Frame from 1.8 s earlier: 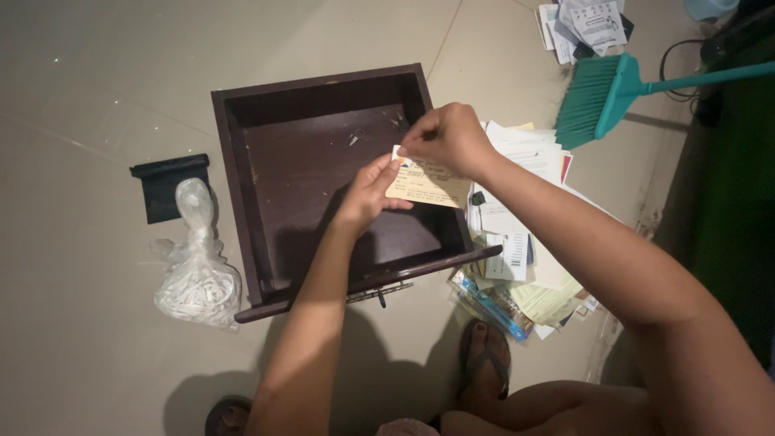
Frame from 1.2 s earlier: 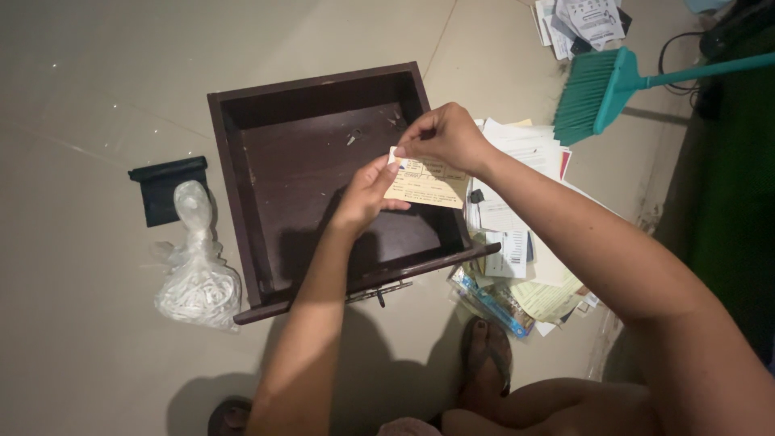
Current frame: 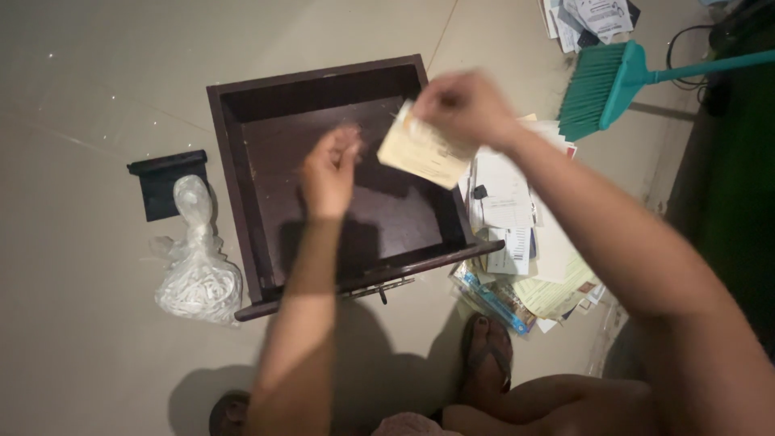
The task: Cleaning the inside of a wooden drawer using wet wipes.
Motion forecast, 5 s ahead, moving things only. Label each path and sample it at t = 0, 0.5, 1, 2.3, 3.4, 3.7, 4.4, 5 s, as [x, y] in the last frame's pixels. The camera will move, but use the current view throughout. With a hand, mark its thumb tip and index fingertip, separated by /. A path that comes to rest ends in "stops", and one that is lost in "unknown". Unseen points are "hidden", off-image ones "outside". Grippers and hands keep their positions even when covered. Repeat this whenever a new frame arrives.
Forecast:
cream ID card with photo: [426, 148] [417, 180] [399, 167] hidden hidden hidden hidden hidden
left hand: [362, 149]/[348, 126] [395, 160]/[389, 147] [380, 148]/[382, 136] unknown
right hand: [425, 121]/[423, 120] [397, 159]/[402, 151] [391, 142]/[396, 136] unknown

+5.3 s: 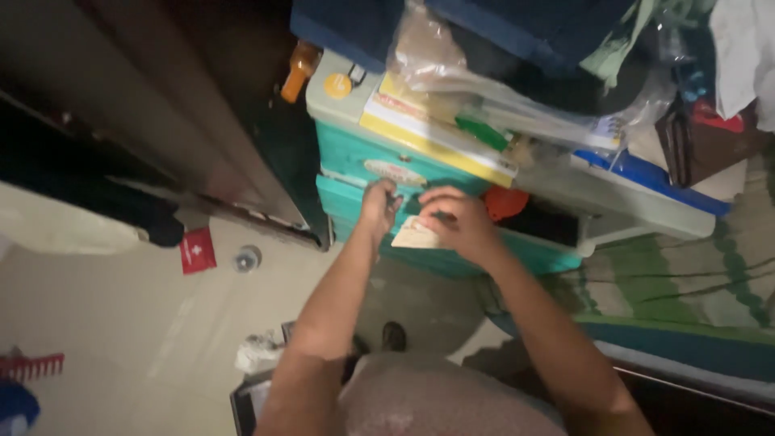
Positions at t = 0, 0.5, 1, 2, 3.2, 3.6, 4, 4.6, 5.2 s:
cream ID card with photo: [417, 234] [443, 255] [429, 263] [418, 265] [435, 202] [435, 202] hidden hidden hidden
teal-fronted plastic drawer: [397, 170] [371, 213] [366, 248] [371, 243] [373, 255] [354, 260] [380, 208] [372, 218] hidden
left hand: [393, 186]/[390, 181] [360, 273]/[362, 263] [341, 300]/[349, 296] [371, 231]/[356, 206] [344, 256]/[339, 212] [326, 285]/[304, 278] [389, 226]/[367, 192] [251, 374]/[206, 361] outside
right hand: [424, 220]/[423, 216] [444, 224]/[443, 220] [419, 238]/[413, 236] [416, 235]/[415, 227] [377, 305]/[368, 276] [355, 298]/[321, 270] [397, 171]/[380, 136] [276, 306]/[236, 286] [82, 400]/[12, 411]

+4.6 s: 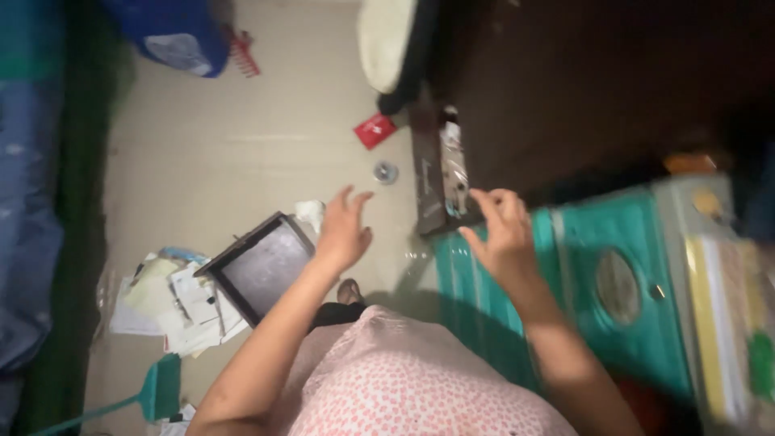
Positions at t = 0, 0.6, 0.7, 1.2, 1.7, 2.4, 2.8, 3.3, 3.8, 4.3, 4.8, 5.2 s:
small bunch of keys: hidden hidden hidden hidden hidden hidden hidden hidden hidden hidden [278, 298] [234, 279]
left hand: [368, 232]/[372, 191] [278, 158]/[255, 121] [267, 126]/[241, 88] [216, 65]/[168, 37] [60, 78]/[26, 74] [164, 188]/[164, 221] [237, 168]/[250, 194] [267, 214]/[280, 231] [291, 260]/[298, 272] [290, 267]/[294, 277] [290, 264]/[299, 273] [239, 259]/[241, 272]
right hand: [462, 231]/[475, 192] [327, 117]/[308, 74] [317, 85]/[293, 45] [212, 3]/outside outside outside [84, 205]/[87, 233] [198, 273]/[204, 288] [258, 307]/[258, 309] [264, 310]/[264, 313] [272, 293]/[280, 295] [225, 278]/[235, 282]

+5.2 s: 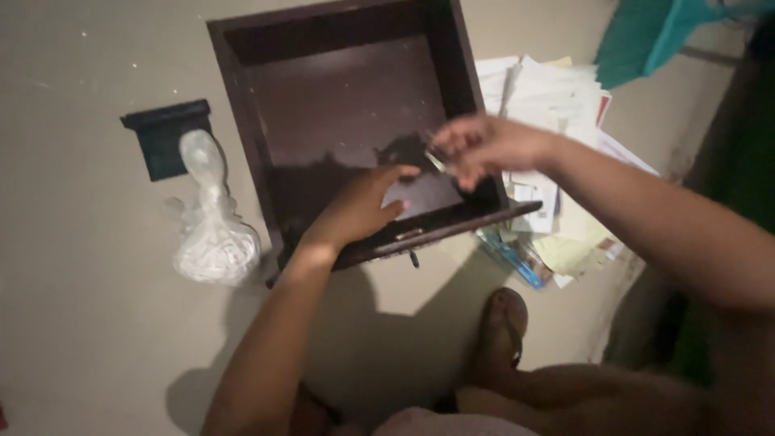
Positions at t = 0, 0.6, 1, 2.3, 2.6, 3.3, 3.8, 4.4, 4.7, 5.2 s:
dark brown wooden drawer: [361, 133] [361, 133] [361, 133] [361, 133] [383, 100] [382, 77] [377, 77] [380, 75] [369, 73] [371, 76]
single black-headed key: [414, 258] [414, 252] [413, 253] [432, 233] [448, 192] [457, 185] [440, 179] [432, 214] [439, 212] [433, 233]
small bunch of keys: [438, 157] [444, 261] hidden hidden hidden hidden hidden hidden [483, 227] [533, 237]
left hand: [406, 201]/[414, 167] [397, 255]/[412, 218] [397, 256]/[412, 224] [401, 243]/[408, 219] [418, 189]/[437, 157] [426, 176]/[447, 134] [418, 177]/[439, 131] [405, 189]/[427, 155] [389, 168]/[418, 150] [380, 175]/[371, 113]
right hand: [456, 168]/[437, 151] [415, 260]/[422, 264] [418, 253]/[422, 266] [430, 241]/[434, 236] [442, 196]/[453, 196] [450, 187]/[460, 183] [439, 187]/[448, 190] [433, 229]/[435, 234] [450, 222]/[443, 217] [517, 212]/[498, 201]

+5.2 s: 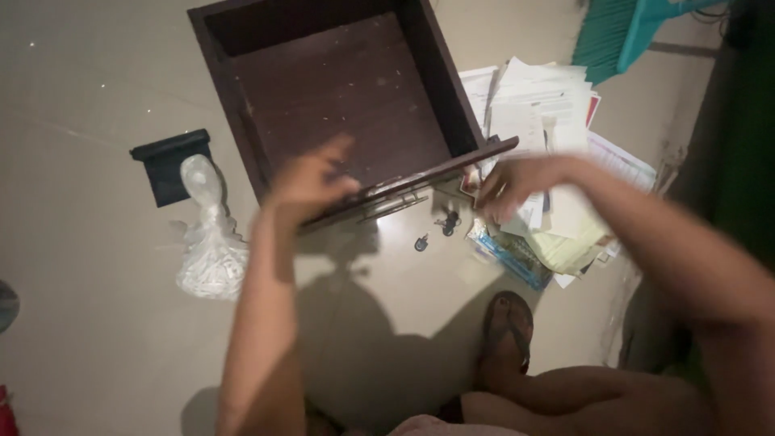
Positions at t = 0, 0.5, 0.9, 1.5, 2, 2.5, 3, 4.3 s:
dark brown wooden drawer: [339, 103] [338, 105] [339, 98] [306, 48] [293, 42] [313, 31] [319, 21] outside
left hand: [355, 190]/[344, 135] [281, 202]/[262, 194] [234, 183]/[211, 152] [191, 62]/[184, 55] [101, 58]/outside [309, 161]/[183, 144] [317, 153]/[195, 97] [388, 120]/[424, 123]
right hand: [493, 215]/[477, 207] [452, 143]/[471, 125] [455, 174]/[459, 170] [390, 187]/[386, 197] [382, 189]/[379, 191] [381, 194]/[380, 197] [359, 198]/[357, 186] outside

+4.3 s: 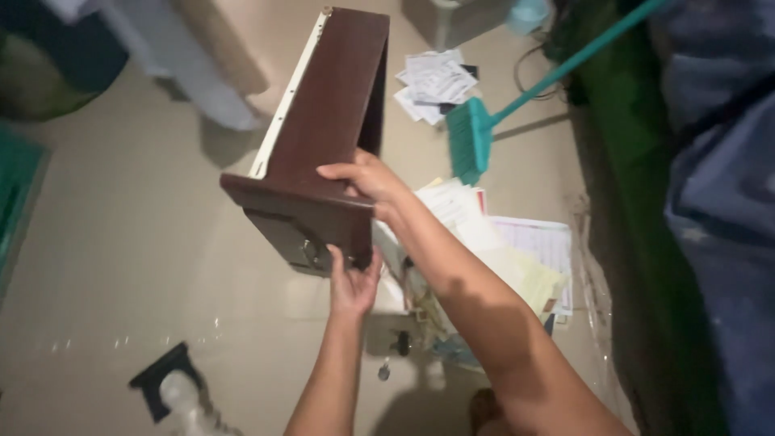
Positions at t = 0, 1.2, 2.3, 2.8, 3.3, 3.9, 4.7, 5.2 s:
dark brown wooden drawer: [321, 139] [341, 98] [254, 170] [242, 192] [239, 221] [261, 257] [268, 279] [345, 239]
left hand: [322, 252]/[357, 241] [310, 202]/[334, 194] [272, 296]/[302, 276] [316, 272]/[247, 295] [257, 313]/[186, 318] [265, 330]/[206, 335] [282, 329]/[217, 315] [469, 287]/[475, 233]
right hand: [323, 171]/[317, 154] [363, 136]/[347, 133] [203, 231]/[228, 206] [140, 246]/[175, 218] [263, 349]/[266, 286] [319, 354]/[293, 340] [346, 359]/[309, 316] [469, 326]/[470, 267]

